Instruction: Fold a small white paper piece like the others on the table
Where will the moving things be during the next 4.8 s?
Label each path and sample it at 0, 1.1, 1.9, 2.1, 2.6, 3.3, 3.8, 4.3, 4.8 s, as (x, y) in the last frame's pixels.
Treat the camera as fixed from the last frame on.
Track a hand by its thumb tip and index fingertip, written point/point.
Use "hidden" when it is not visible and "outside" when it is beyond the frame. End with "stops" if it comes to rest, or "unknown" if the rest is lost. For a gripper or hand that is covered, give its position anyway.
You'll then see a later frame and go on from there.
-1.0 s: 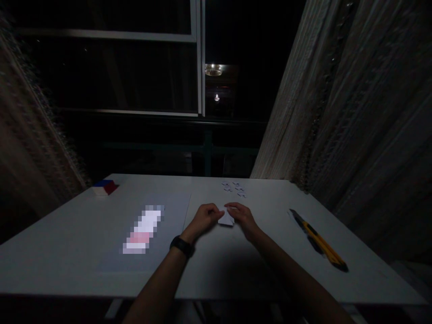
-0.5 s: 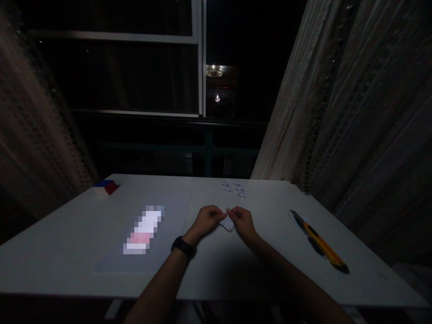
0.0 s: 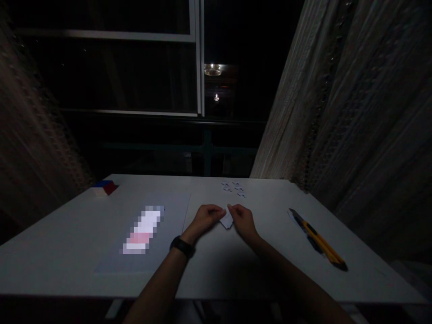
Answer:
small white paper piece: (227, 219) (222, 212) (219, 202) (222, 204) (224, 207) (223, 209) (224, 211) (223, 213) (224, 214)
left hand: (226, 213)/(225, 215) (224, 211)/(220, 207) (218, 204)/(220, 206) (218, 206)/(222, 207) (214, 201)/(224, 210) (220, 208)/(222, 212) stops
right hand: (229, 207)/(229, 215) (223, 216)/(224, 210) (234, 210)/(232, 198) (231, 209)/(233, 197) (231, 210)/(234, 201) (228, 214)/(229, 203) (228, 217)/(227, 206) (229, 221)/(226, 215) (228, 224)/(225, 213)

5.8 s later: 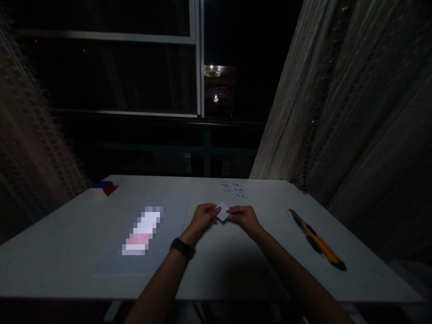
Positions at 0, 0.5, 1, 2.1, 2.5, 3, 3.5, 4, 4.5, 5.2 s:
left hand: (223, 209)/(222, 211) (224, 211)/(220, 209) (223, 212)/(221, 209) (226, 211)/(223, 212) (226, 211)/(223, 211) (227, 213)/(224, 204) (226, 211)/(223, 201) (228, 217)/(224, 203) stops
right hand: (228, 218)/(227, 212) (227, 221)/(226, 215) (227, 220)/(226, 216) (228, 215)/(230, 209) (228, 215)/(233, 208) (229, 211)/(233, 208) stops

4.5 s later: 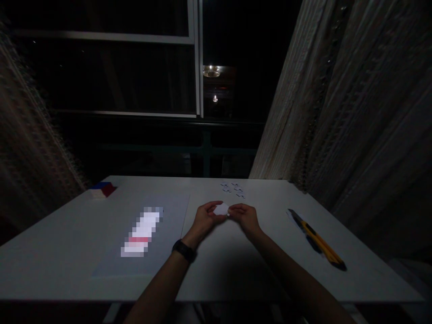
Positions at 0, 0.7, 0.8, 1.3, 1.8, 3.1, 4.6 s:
right hand: (229, 212)/(230, 210) (229, 210)/(230, 208) (229, 210)/(230, 208) (228, 209)/(230, 208) (228, 210)/(231, 205) (226, 217)/(228, 206) (226, 225)/(226, 209)

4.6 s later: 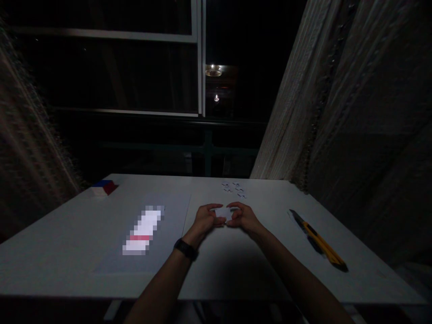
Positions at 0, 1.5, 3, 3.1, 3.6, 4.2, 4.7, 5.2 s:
left hand: (227, 220)/(223, 207) (226, 220)/(221, 206) (223, 210)/(222, 212) (222, 209)/(220, 211) (225, 212)/(223, 213) (224, 213)/(222, 211) (229, 211)/(226, 209) (228, 209)/(226, 206)
right hand: (228, 225)/(228, 209) (224, 223)/(226, 210) (228, 214)/(231, 206) (227, 217)/(228, 207) (227, 224)/(225, 218) (227, 216)/(226, 214) (230, 209)/(229, 212) (233, 208)/(231, 209)

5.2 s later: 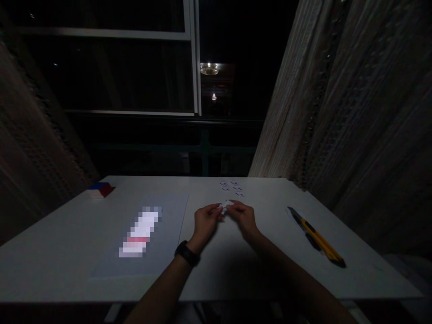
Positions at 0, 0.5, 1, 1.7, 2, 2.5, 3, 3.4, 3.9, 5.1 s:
left hand: (224, 209)/(222, 206) (226, 211)/(224, 209) (226, 211)/(226, 219) (232, 215)/(226, 222) (229, 212)/(228, 218) (227, 211)/(226, 217) (229, 208)/(227, 213) (227, 209)/(225, 213) (228, 209)/(227, 212) (228, 207)/(229, 210)
right hand: (228, 208)/(227, 209) (230, 207)/(230, 210) (229, 209)/(230, 213) (231, 206)/(231, 209) (232, 206)/(232, 209) (230, 206)/(231, 210) (230, 199)/(232, 201) (223, 202)/(227, 202) (224, 202)/(229, 201) (229, 197)/(230, 198)

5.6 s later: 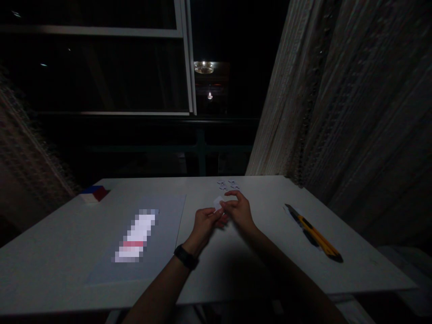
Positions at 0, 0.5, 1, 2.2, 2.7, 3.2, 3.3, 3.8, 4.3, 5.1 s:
small white paper piece: (219, 203) (222, 204) (223, 205) (219, 210) (222, 214) (221, 214) (221, 214) (223, 217) (220, 215) (213, 218)
left hand: (224, 210)/(225, 214) (228, 212)/(229, 217) (228, 215)/(227, 218) (222, 213)/(216, 218) (225, 220)/(220, 226) (219, 211)/(219, 217) (217, 210)/(218, 216) (217, 208)/(217, 220) (218, 209)/(217, 214) (213, 208)/(210, 214)
right hand: (221, 203)/(227, 196) (222, 207)/(222, 197) (221, 210)/(221, 195) (219, 209)/(223, 194) (222, 215)/(221, 198) (220, 211)/(222, 208) (219, 214)/(221, 209) (220, 216)/(222, 208) (219, 216)/(219, 207) (216, 230)/(213, 217)

